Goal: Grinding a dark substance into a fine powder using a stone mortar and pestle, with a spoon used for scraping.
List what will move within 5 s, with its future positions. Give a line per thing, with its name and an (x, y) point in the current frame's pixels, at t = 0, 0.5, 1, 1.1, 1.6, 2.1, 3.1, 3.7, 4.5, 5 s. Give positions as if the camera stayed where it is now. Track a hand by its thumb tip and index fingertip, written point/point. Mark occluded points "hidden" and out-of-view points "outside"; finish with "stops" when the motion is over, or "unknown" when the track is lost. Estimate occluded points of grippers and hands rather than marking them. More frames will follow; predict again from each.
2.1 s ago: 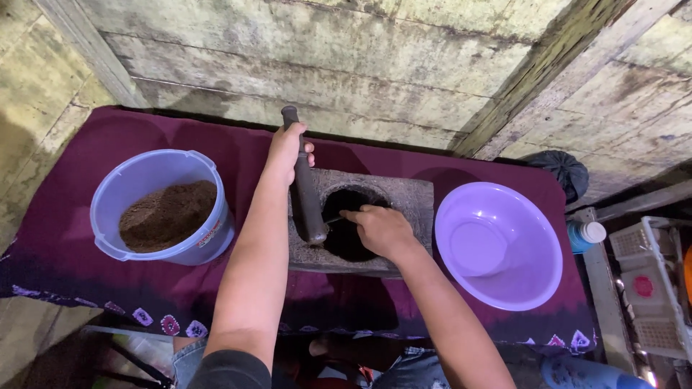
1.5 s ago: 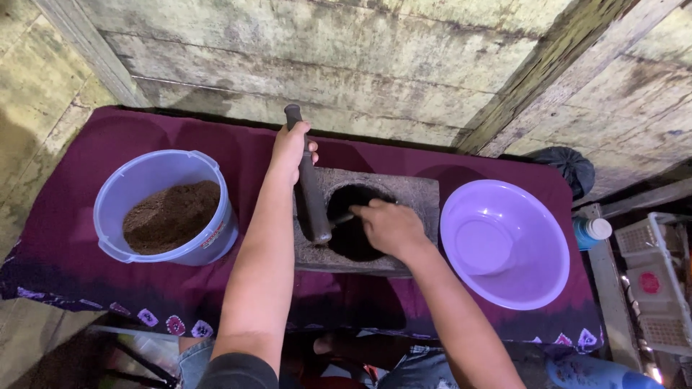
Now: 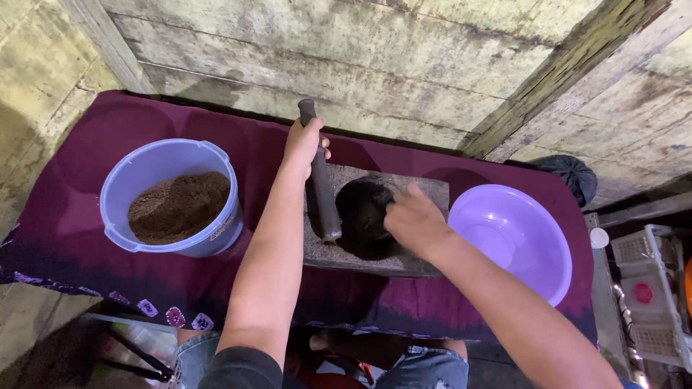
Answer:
dark cylindrical pestle: (319, 173) (320, 173) (319, 173) (319, 172) (318, 172) (318, 173) (320, 173) (367, 176) (377, 197) (371, 190)
metal spoon: (387, 202) (392, 197) (384, 200) (391, 211) (378, 233) (392, 193) (411, 156) stops
left hand: (321, 122)/(322, 124) (322, 121)/(319, 123) (324, 123)/(324, 123) (322, 122)/(323, 123) (324, 119)/(322, 122) (322, 120)/(321, 122) (325, 121)/(323, 122) (376, 131)/(378, 141) (400, 186)/(398, 188) (410, 166)/(408, 175)
right hand: (393, 221)/(398, 229) (402, 205)/(405, 213) (402, 208)/(399, 205) (404, 217)/(408, 225) (402, 231)/(399, 246) (412, 202)/(403, 202) (425, 165)/(420, 167) (428, 170)/(425, 173) stops

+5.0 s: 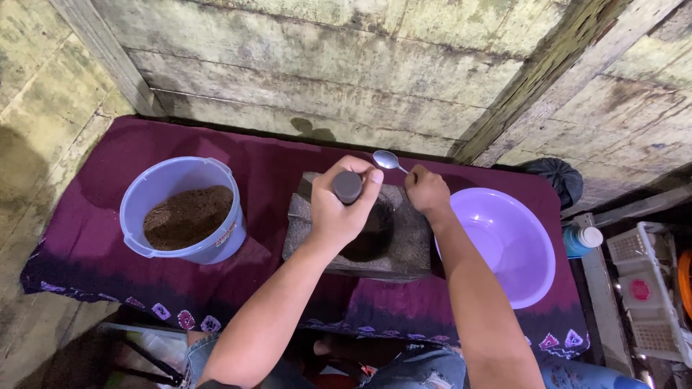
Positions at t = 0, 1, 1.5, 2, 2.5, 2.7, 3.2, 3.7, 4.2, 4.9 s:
dark cylindrical pestle: (348, 192) (345, 191) (355, 179) (358, 185) (354, 192) (349, 198) (350, 196) (346, 189) (362, 188) (359, 199)
left hand: (380, 171)/(379, 178) (365, 177)/(366, 179) (383, 162)/(380, 158) (386, 161)/(386, 171) (375, 171)/(374, 186) (376, 175)/(373, 191) (373, 179)/(368, 192) (365, 173)/(362, 192) (380, 176)/(373, 191) (378, 185)/(369, 201)

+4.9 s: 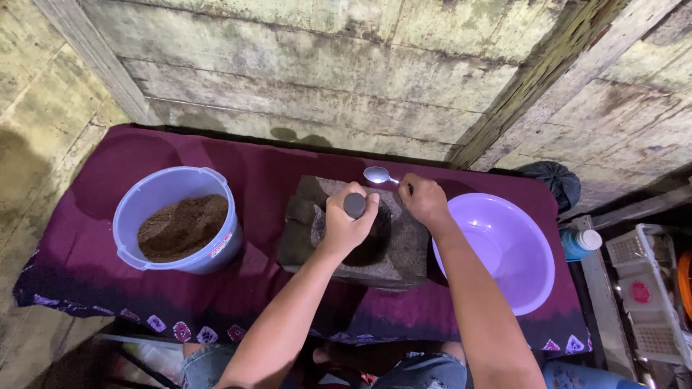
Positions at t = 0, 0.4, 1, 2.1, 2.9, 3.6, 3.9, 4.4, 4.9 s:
dark cylindrical pestle: (355, 209) (341, 208) (358, 214) (349, 211) (363, 203) (366, 205) (363, 210) (367, 199) (357, 201)
left hand: (373, 194)/(365, 210) (362, 191)/(354, 211) (380, 196)/(369, 217) (378, 200)/(361, 220) (384, 193)/(372, 208) (392, 192)/(378, 210) (381, 197)/(371, 215) (395, 187)/(387, 193) (383, 181)/(375, 205)

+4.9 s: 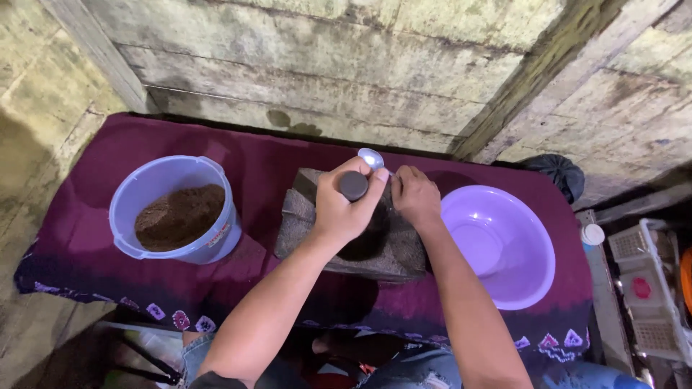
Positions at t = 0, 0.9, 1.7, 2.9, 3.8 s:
dark cylindrical pestle: (353, 190) (344, 198) (364, 191) (338, 213) (323, 235)
left hand: (380, 170)/(371, 195) (374, 182)/(359, 204) (385, 182)/(373, 200) (365, 194)/(349, 218) (348, 224)/(323, 250)

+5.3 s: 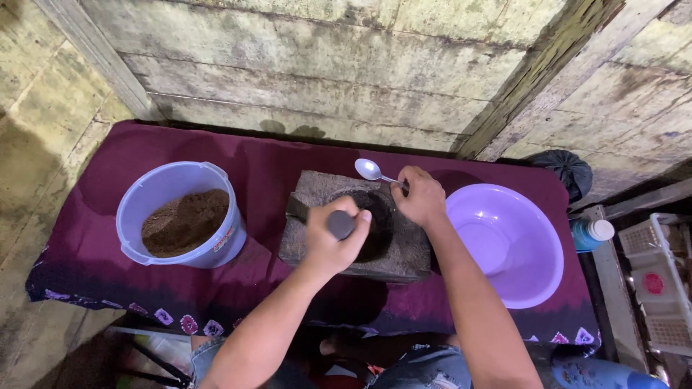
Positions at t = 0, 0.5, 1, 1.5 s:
dark cylindrical pestle: (342, 225) (331, 234) (342, 224) (357, 223)
left hand: (364, 210)/(354, 231) (352, 213)/(337, 241) (361, 207)/(351, 232) (382, 209)/(365, 227)

